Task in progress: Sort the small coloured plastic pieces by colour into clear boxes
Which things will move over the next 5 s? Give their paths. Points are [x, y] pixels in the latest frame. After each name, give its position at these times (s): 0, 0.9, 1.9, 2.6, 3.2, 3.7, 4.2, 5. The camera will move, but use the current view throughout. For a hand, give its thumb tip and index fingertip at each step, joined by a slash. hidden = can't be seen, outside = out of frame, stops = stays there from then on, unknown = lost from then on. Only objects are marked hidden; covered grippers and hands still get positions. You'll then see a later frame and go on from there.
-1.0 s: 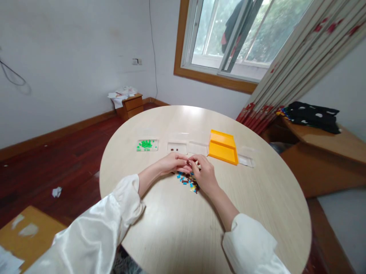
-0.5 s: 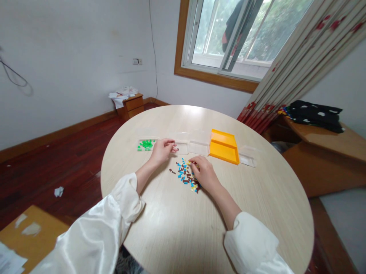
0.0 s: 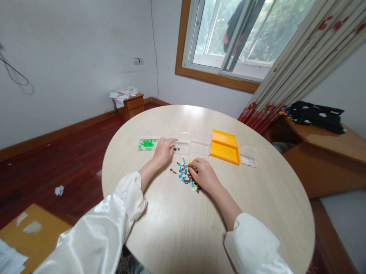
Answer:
long brown plastic piece: [174, 172] [174, 172] [174, 172] [174, 172] [174, 172] [178, 169] [178, 149] hidden
left hand: [173, 146]/[178, 140] [178, 160]/[181, 163] [184, 151]/[184, 152] [177, 151]/[179, 152] [174, 173]/[175, 169] [175, 169]/[176, 172] [176, 149]/[177, 151] [181, 153]/[183, 152]
right hand: [190, 168]/[187, 169] [194, 162]/[192, 165] [192, 162]/[186, 160] [188, 168]/[183, 169] [182, 169]/[181, 171] [185, 169]/[182, 170] [186, 169]/[183, 169] [189, 164]/[189, 166]

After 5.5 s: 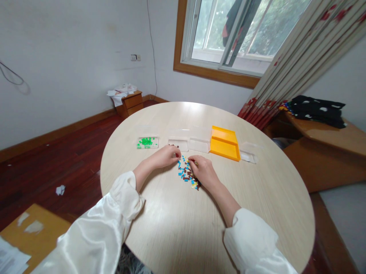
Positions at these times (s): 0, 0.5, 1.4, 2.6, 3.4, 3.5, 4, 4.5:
left hand: [178, 159]/[180, 161] [180, 169]/[181, 171] [180, 156]/[180, 158] [186, 159]/[188, 159] [184, 156]/[186, 157] [184, 157]/[187, 157] [178, 151]/[183, 146] [172, 136]/[174, 137]
right hand: [191, 162]/[186, 162] [190, 161]/[185, 162] [186, 163]/[184, 166] [190, 158]/[187, 161] [191, 158]/[185, 154] [192, 158]/[184, 153] [194, 158]/[186, 148] [195, 159]/[185, 149]

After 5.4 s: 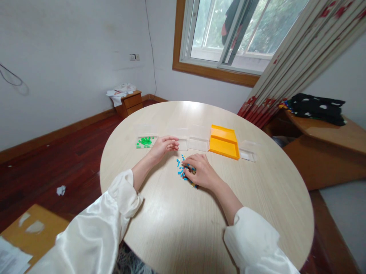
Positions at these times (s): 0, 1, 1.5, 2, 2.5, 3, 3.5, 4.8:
left hand: [175, 142]/[178, 140] [177, 146]/[179, 145] [182, 165]/[184, 166] [182, 168]/[185, 170] [181, 165]/[183, 168] [181, 167]/[183, 170] [179, 168]/[182, 170] [181, 162]/[184, 165]

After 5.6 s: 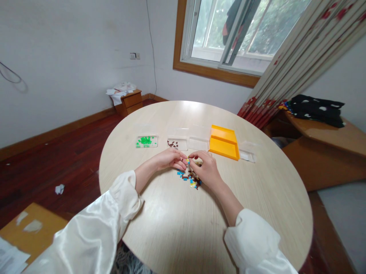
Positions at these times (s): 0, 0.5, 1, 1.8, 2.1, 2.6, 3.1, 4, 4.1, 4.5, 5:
bunch of brown plastic pieces: [188, 160] [175, 146] [173, 143] hidden hidden hidden hidden hidden hidden hidden hidden
bunch of brown plastic pieces: hidden hidden hidden hidden hidden hidden [193, 171] [196, 159] [193, 160] [180, 160] [180, 159]
left hand: [184, 162]/[187, 159] [175, 145]/[179, 143] [173, 135]/[179, 131] [181, 154]/[184, 155] [190, 170]/[189, 170] [188, 168]/[189, 170] [188, 157]/[190, 160] [191, 160]/[193, 160] [194, 160]/[196, 163] [188, 157]/[188, 157] [185, 155]/[187, 154]
right hand: [191, 160]/[188, 160] [194, 156]/[189, 154] [196, 160]/[189, 159] [194, 173]/[194, 174] [197, 171]/[196, 171] [197, 170]/[195, 171] [195, 172]/[192, 174] [197, 161]/[195, 158] [196, 161]/[193, 158] [203, 162]/[201, 164] [201, 166]/[199, 167]

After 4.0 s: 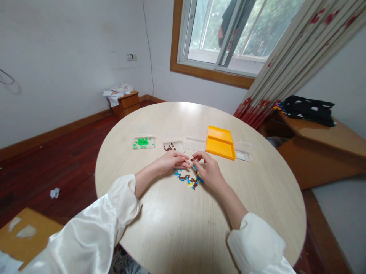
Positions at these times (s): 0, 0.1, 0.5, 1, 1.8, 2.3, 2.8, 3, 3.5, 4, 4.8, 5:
bunch of brown plastic pieces: [192, 159] [189, 161] [177, 161] [176, 160] [175, 162] [175, 163] [179, 166] [178, 164] [168, 149] [167, 150] [171, 147] hidden
left hand: [187, 160]/[190, 161] [190, 160]/[192, 164] [184, 158]/[185, 158] [182, 156]/[183, 155] [182, 155]/[181, 156] [183, 156]/[182, 156] [185, 161]/[190, 162] [184, 159]/[189, 159] [164, 137]/[170, 139] [173, 147]/[176, 141] [168, 147]/[175, 142] [168, 149]/[176, 144]
right hand: [194, 161]/[192, 158] [192, 161]/[189, 158] [199, 162]/[197, 164] [198, 167]/[196, 167] [200, 168]/[194, 162] [201, 165]/[195, 158] [189, 163]/[187, 152] [191, 161]/[189, 151] [194, 160]/[190, 151] [195, 160]/[190, 151] [201, 161]/[195, 161] [202, 165]/[197, 167]

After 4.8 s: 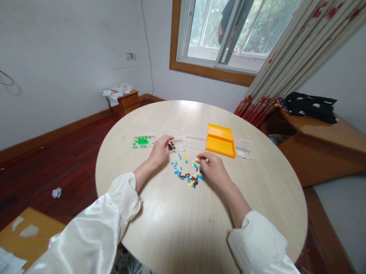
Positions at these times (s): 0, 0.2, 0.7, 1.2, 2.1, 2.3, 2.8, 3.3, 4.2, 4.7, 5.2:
bunch of brown plastic pieces: hidden hidden hidden hidden hidden [185, 172] [185, 171] [185, 168] [186, 166] stops
bunch of brown plastic pieces: hidden hidden [196, 169] [195, 168] [195, 165] [193, 164] [191, 168] [190, 174] [194, 169] [195, 164] [194, 162]
left hand: [169, 146]/[175, 141] [169, 148]/[176, 143] [172, 148]/[177, 146] [187, 173]/[188, 176] [185, 175]/[185, 178] [184, 173]/[184, 176] [184, 173]/[186, 175] [182, 170]/[185, 172] [181, 169]/[183, 169] stops
right hand: [202, 160]/[196, 160] [203, 163]/[197, 165] [201, 169]/[195, 171] [197, 168]/[195, 171] [197, 168]/[195, 170] [197, 168]/[191, 166] [195, 170]/[189, 171] [195, 176]/[189, 177] [198, 172]/[194, 172] [196, 168]/[193, 165] [197, 167]/[190, 163]

